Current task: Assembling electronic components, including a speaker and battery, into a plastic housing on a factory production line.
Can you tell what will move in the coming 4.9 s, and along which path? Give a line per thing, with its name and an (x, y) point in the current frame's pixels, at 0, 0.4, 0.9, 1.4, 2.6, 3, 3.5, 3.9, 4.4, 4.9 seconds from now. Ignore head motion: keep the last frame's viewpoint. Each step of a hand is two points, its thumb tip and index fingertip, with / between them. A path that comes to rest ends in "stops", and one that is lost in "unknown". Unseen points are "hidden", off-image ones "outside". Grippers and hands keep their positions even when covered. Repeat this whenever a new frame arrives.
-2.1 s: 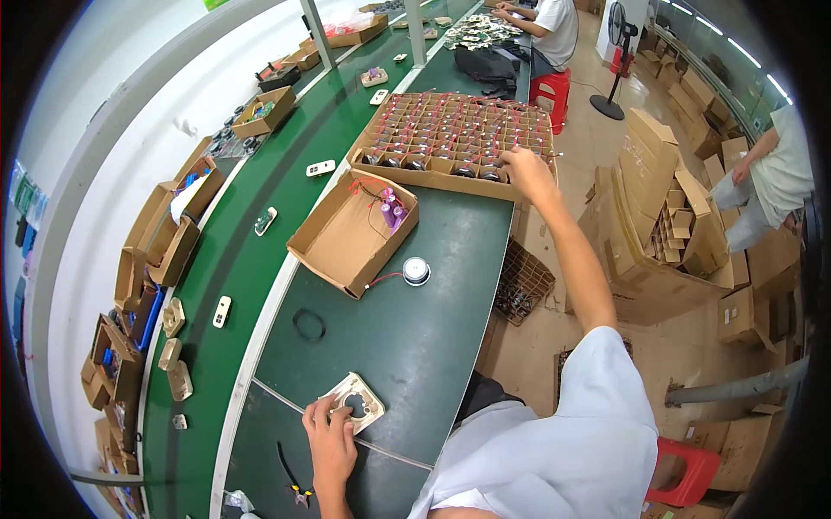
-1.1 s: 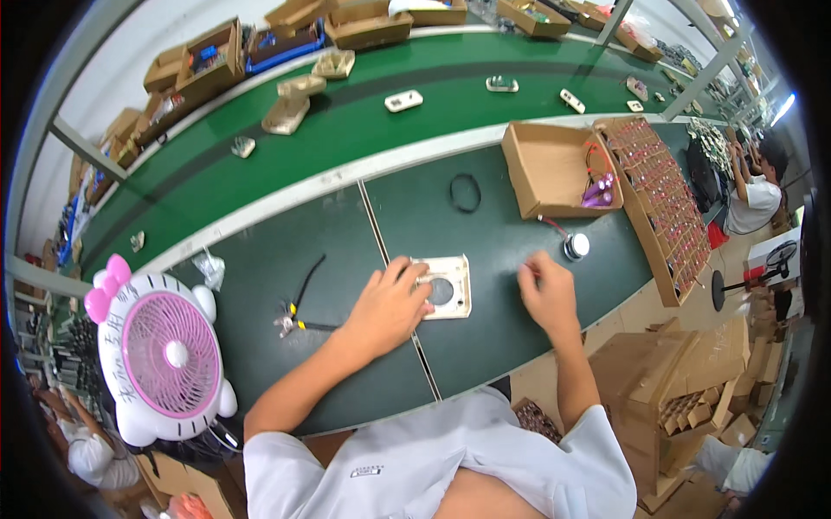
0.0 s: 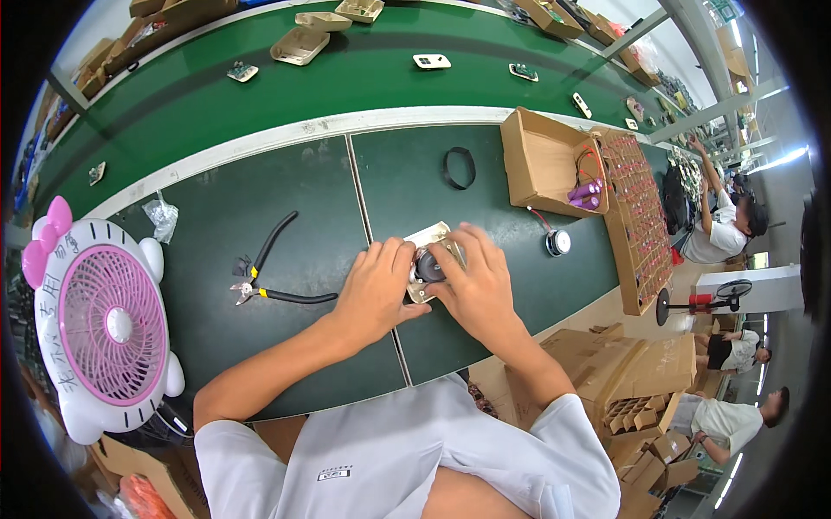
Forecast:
beige plastic housing: (432, 259) (430, 262) (427, 264) (438, 264) (452, 273) (456, 280) (456, 280) (433, 266) (436, 266) (294, 102)
round speaker with wires: (430, 265) (427, 266) (425, 268) (437, 267) (450, 275) (454, 277) (459, 279) (431, 276) (432, 276) (287, 114)
purple battery with wires: hidden hidden hidden hidden (602, 190) (494, 248) (465, 260) (427, 269) (437, 265) (285, 101)
left hand: (421, 308)/(415, 251) (421, 307)/(417, 253) (416, 307)/(414, 251) (421, 307)/(422, 252) (451, 285)/(449, 198) (509, 259)/(518, 236) (438, 258)/(467, 228) (410, 294)/(423, 243) (424, 292)/(428, 235) (298, 143)/(290, 77)
right hand: (432, 288)/(437, 248) (434, 286)/(438, 251) (431, 290)/(433, 253) (436, 286)/(432, 258) (641, 167)/(628, 183) (588, 217)/(568, 222) (473, 269)/(485, 246) (442, 277)/(441, 260) (503, 228)/(499, 212) (489, 34)/(484, 28)

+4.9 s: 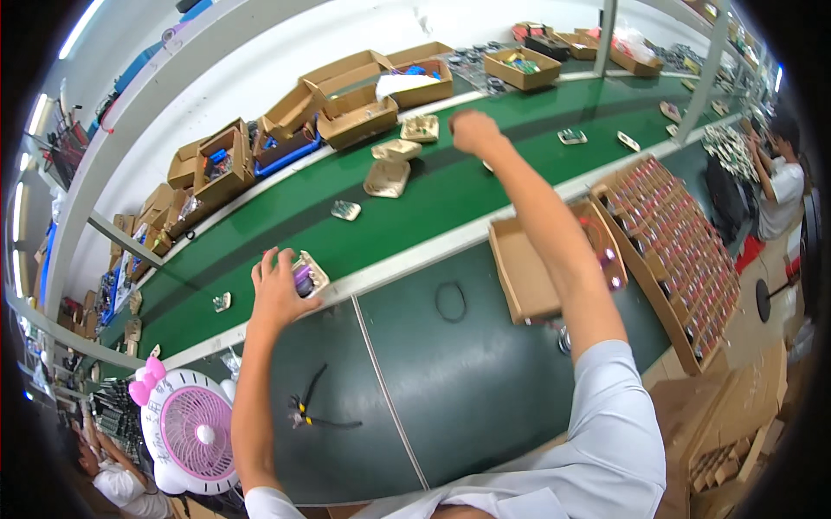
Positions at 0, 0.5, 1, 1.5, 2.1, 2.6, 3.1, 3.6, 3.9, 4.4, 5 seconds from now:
beige plastic housing: (419, 128) (435, 103) (448, 424) (447, 422) (452, 424) (452, 424) (451, 423) (455, 416) (467, 413) (475, 416) (475, 420)
round speaker with wires: (305, 284) (309, 266) stops
round speaker with wires: hidden hidden hidden (629, 237) (637, 244) (659, 313) (523, 402) (518, 400) (465, 421) (476, 419) (473, 423)
purple battery with wires: (301, 274) (326, 258) stops
left hand: (322, 304)/(297, 254) (308, 300)/(271, 249) (440, 451)/(450, 416) (436, 444)/(444, 409) (434, 159)/(430, 136) (438, 347)/(446, 316) (433, 436)/(451, 395) (436, 440)/(436, 395) (461, 437)/(465, 387) (459, 437)/(481, 388) (456, 443)/(481, 389)
right hand: (457, 133)/(453, 128) (455, 126)/(446, 116) (511, 398)/(495, 380) (641, 240)/(640, 226) (645, 241)/(651, 237) (672, 273)/(656, 277) (571, 365)/(582, 328) (512, 418)/(527, 380) (473, 431)/(473, 401) (486, 439)/(475, 407) (495, 431)/(475, 409)

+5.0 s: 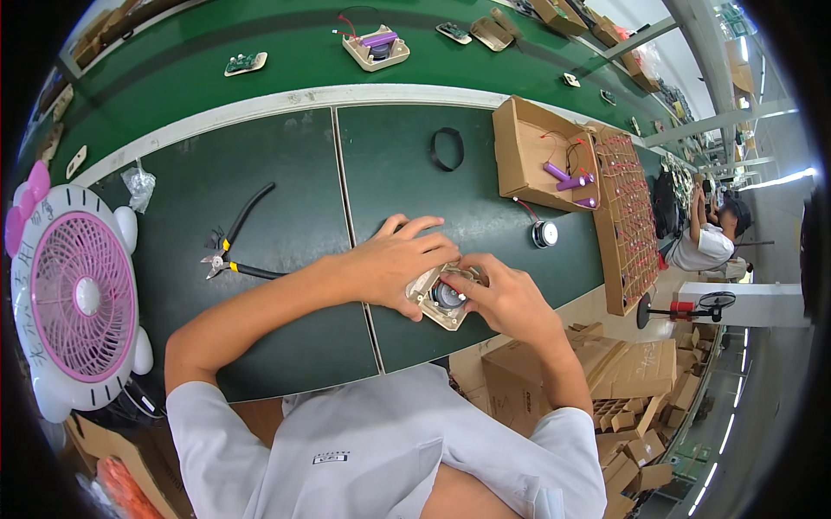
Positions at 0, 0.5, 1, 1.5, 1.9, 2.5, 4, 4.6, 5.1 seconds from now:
beige plastic housing: (445, 292) (436, 295) (441, 292) (438, 289) (445, 296) (438, 288) (441, 295) (437, 291) (287, 66)
purple battery with wires: (557, 173) (557, 173) (544, 166) (461, 265) (447, 278) (450, 290) (451, 298) (445, 296) (294, 58)
left hand: (410, 319)/(453, 259) (404, 319)/(450, 262) (400, 319)/(436, 271) (405, 311)/(451, 244) (410, 314)/(455, 242) (408, 315)/(458, 251) (408, 314)/(450, 270) (368, 223)/(374, 186) (255, 343)/(243, 191)
right hand: (462, 310)/(450, 278) (463, 305)/(453, 287) (545, 177)/(549, 163) (460, 293)/(449, 280) (464, 279)/(452, 266) (451, 312)/(431, 297) (455, 301)/(442, 293) (417, 327)/(454, 262) (292, 85)/(316, 36)

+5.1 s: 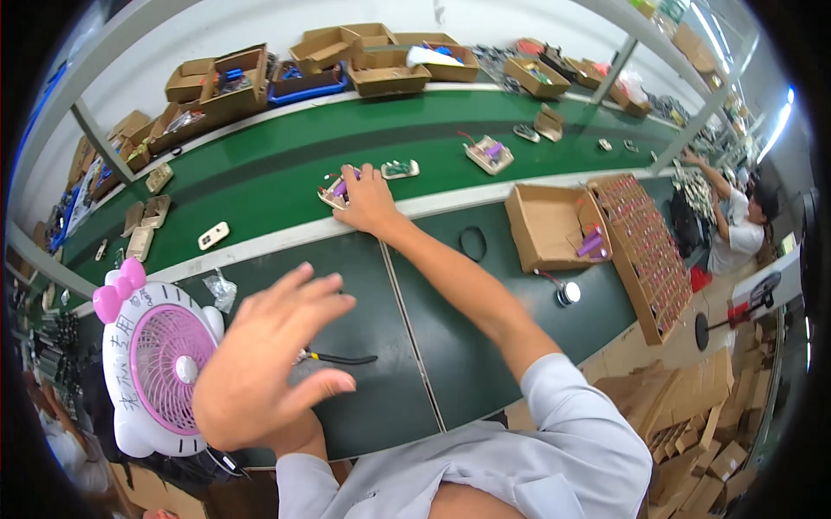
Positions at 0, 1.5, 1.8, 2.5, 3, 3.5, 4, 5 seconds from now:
beige plastic housing: (340, 192) (441, 171) stops
beige plastic housing: (156, 210) (226, 186) (263, 158) (505, 338) (487, 344) (482, 343) (480, 351) (478, 357)
round speaker with wires: hidden (641, 277) (641, 277) (641, 280) (600, 313) (602, 322) (596, 321) (481, 362)
purple battery with wires: (344, 186) (442, 165) stops
left hand: (359, 388)/(348, 300) (216, 189)/(219, 179) (231, 180)/(235, 158) (462, 371)/(477, 362) (462, 378)/(481, 370) (467, 378)/(485, 370) (464, 386)/(482, 377) (458, 388)/(490, 307)
right hand: (347, 209)/(358, 165) (652, 291)/(653, 280) (641, 279)/(643, 272) (653, 270)/(652, 273) (590, 307)/(601, 300) (600, 318)/(607, 311) (597, 327)/(602, 306) (487, 378)/(477, 347)

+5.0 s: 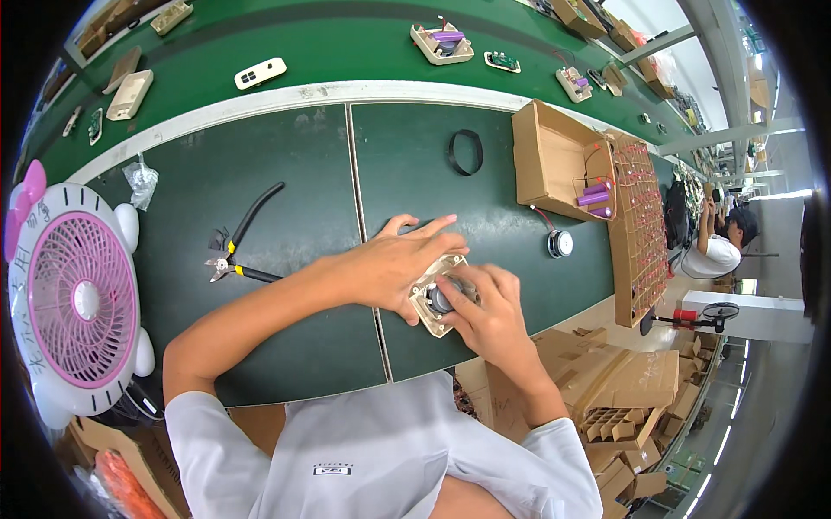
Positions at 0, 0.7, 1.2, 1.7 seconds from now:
round speaker with wires: (441, 298) (421, 294) stops
left hand: (408, 325)/(467, 233) (388, 323)/(446, 249) (431, 307)/(442, 293) (430, 318)/(449, 278)
right hand: (445, 319)/(441, 280) (428, 334)/(430, 302) (591, 178)/(593, 176) (612, 178)/(613, 170)

